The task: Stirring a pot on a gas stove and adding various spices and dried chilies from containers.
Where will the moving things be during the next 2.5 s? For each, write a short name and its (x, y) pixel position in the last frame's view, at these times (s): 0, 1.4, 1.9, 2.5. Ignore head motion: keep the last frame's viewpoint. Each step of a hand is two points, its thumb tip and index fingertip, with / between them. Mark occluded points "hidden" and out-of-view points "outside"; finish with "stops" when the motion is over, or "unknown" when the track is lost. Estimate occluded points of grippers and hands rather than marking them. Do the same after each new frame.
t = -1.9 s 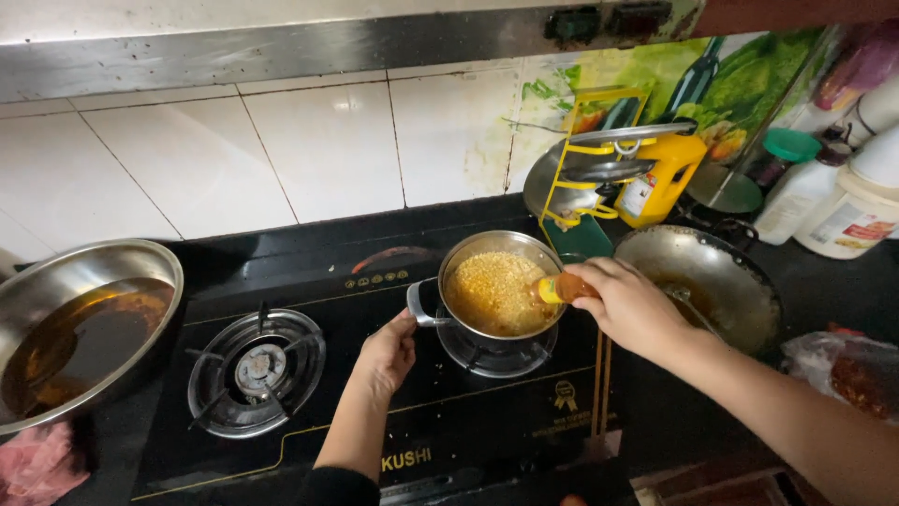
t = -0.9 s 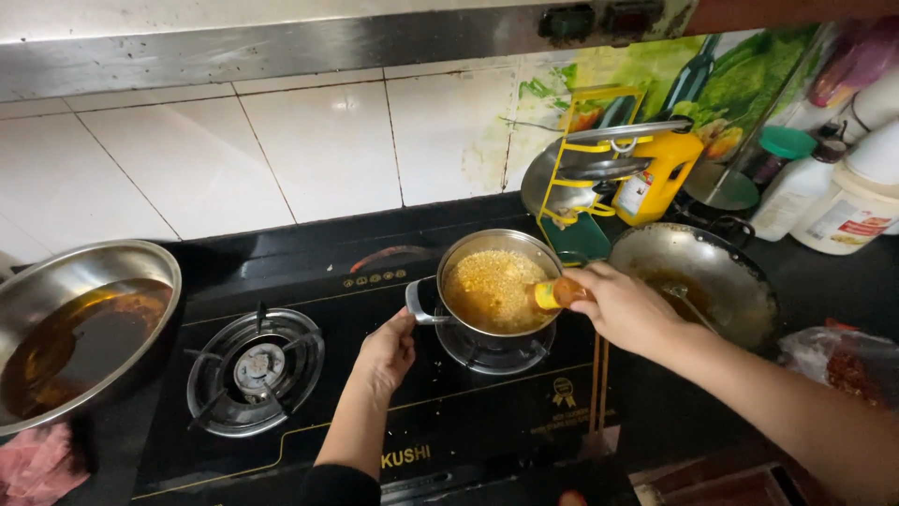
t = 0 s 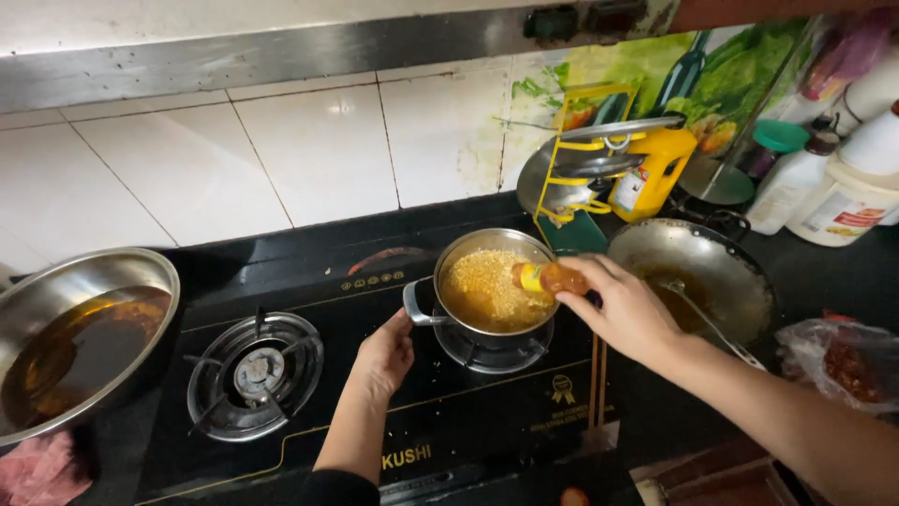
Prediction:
left hand: (406, 314)/(409, 310) (393, 500)/(395, 496) (371, 499)/(362, 476) (377, 490)/(357, 473)

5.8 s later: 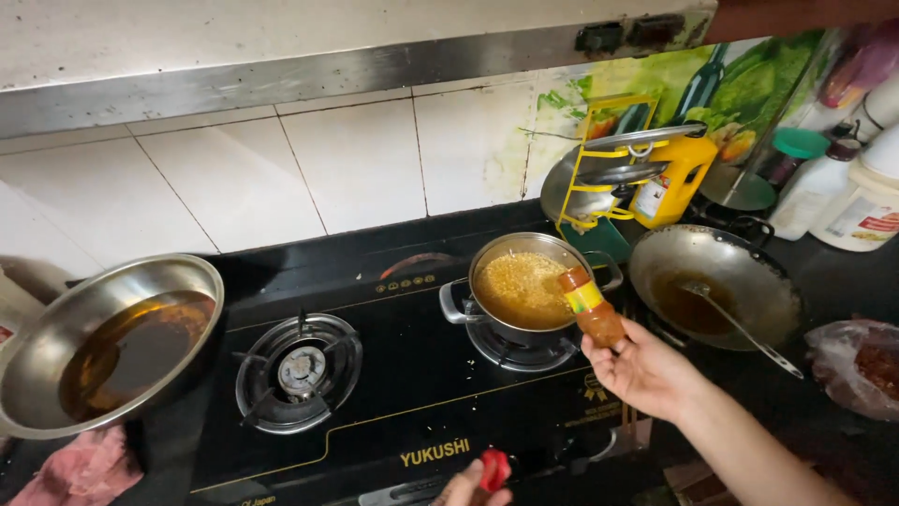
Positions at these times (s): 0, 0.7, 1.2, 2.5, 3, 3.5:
small orange spice jar with yellow label: (591, 308) (664, 462) outside outside hidden hidden
red jar cap: (493, 469) outside outside hidden hidden hidden
left hand: (479, 460)/(496, 461) outside/(514, 481) outside outside unknown
right hand: (613, 318)/(586, 325) (660, 417)/(634, 432) outside unknown

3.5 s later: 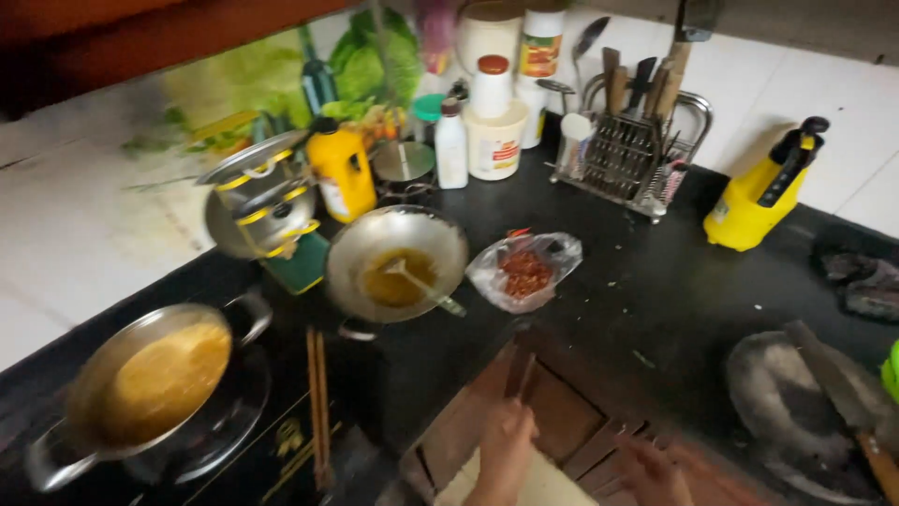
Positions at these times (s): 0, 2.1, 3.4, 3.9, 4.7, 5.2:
clear plastic chili flake bag: (524, 271) outside outside outside outside outside
left hand: (526, 412)/(521, 411) outside outside outside outside outside
right hand: (620, 434)/(614, 426) outside outside outside outside outside

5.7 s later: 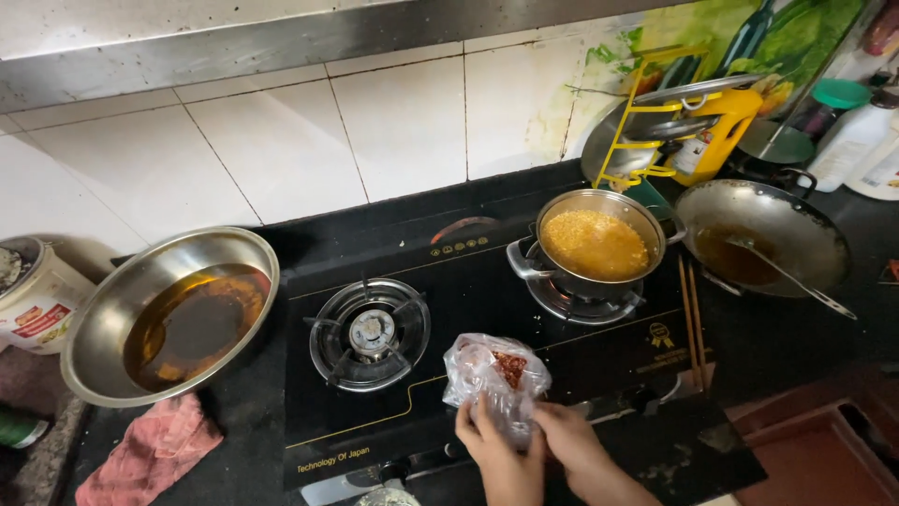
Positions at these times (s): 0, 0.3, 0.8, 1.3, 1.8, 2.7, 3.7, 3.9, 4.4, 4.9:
clear plastic chili flake bag: (497, 381) (497, 379) (483, 382) (494, 365) (601, 250) (668, 202) (654, 178) (652, 178) (649, 184) (648, 188)
left hand: (537, 429)/(485, 394) (499, 429)/(501, 405) (442, 408)/(443, 397) (465, 343)/(480, 332) (579, 221)/(597, 192) (661, 145)/(669, 135) (626, 140)/(615, 155) (617, 150)/(614, 163) (618, 160)/(607, 166) (629, 125)/(609, 163)
right hand: (529, 401)/(522, 409) (536, 357)/(541, 342) (516, 320)/(513, 335) (526, 432)/(529, 409) (561, 362)/(620, 344) (724, 180)/(729, 181) (696, 118)/(697, 117) (691, 118)/(691, 114) (690, 113)/(688, 113) (678, 113)/(674, 115)

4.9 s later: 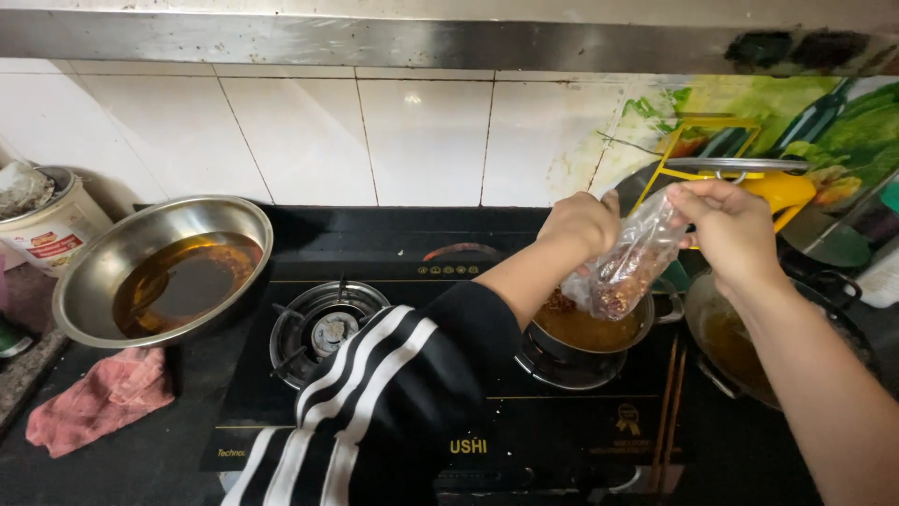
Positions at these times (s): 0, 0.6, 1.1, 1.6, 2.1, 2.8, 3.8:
clear plastic chili flake bag: (625, 261) (636, 267) (634, 265) (622, 260) (626, 269) (614, 258) (611, 306)
left hand: (613, 191)/(591, 225) (710, 237)/(644, 207) (662, 209)/(651, 218) (658, 209)/(639, 215) (637, 218)/(619, 192) (616, 197)/(591, 181) (575, 358)/(595, 356)
right hand: (673, 189)/(670, 190) (669, 185)/(670, 181) (712, 195)/(699, 188) (661, 240)/(666, 230) (657, 211)/(656, 202) (644, 273)/(646, 267) (656, 341)/(636, 332)

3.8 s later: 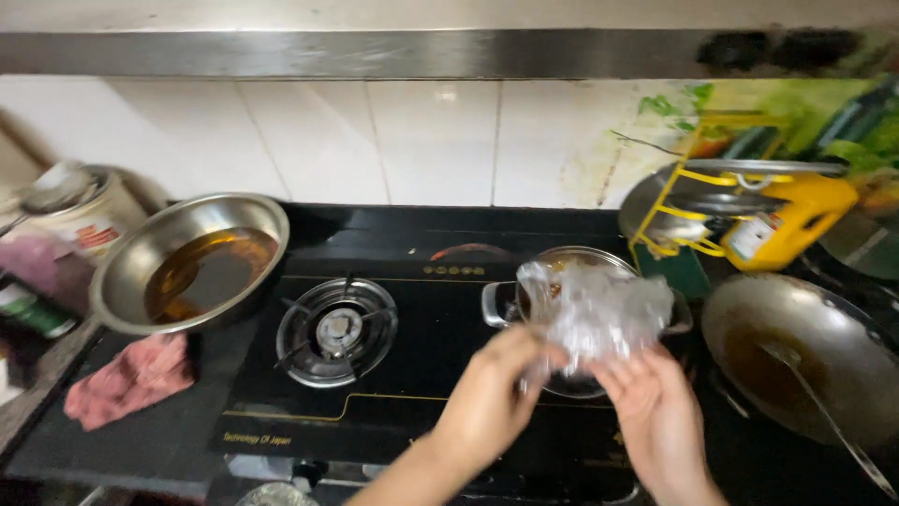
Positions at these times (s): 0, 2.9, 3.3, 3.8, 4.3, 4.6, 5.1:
pair of wooden chopsticks: hidden (678, 429) (791, 333) (647, 304) (615, 332) (608, 311) (605, 323)
left hand: (546, 367)/(564, 366) (425, 480)/(415, 445) (428, 460)/(385, 425) (424, 464)/(403, 441) (425, 469)/(403, 435) stops
right hand: (643, 353)/(623, 342) (684, 499)/(661, 479) (843, 362)/(820, 353) (651, 297)/(633, 294) (607, 335)/(588, 328) (607, 328)/(587, 314) (614, 342)/(585, 332)

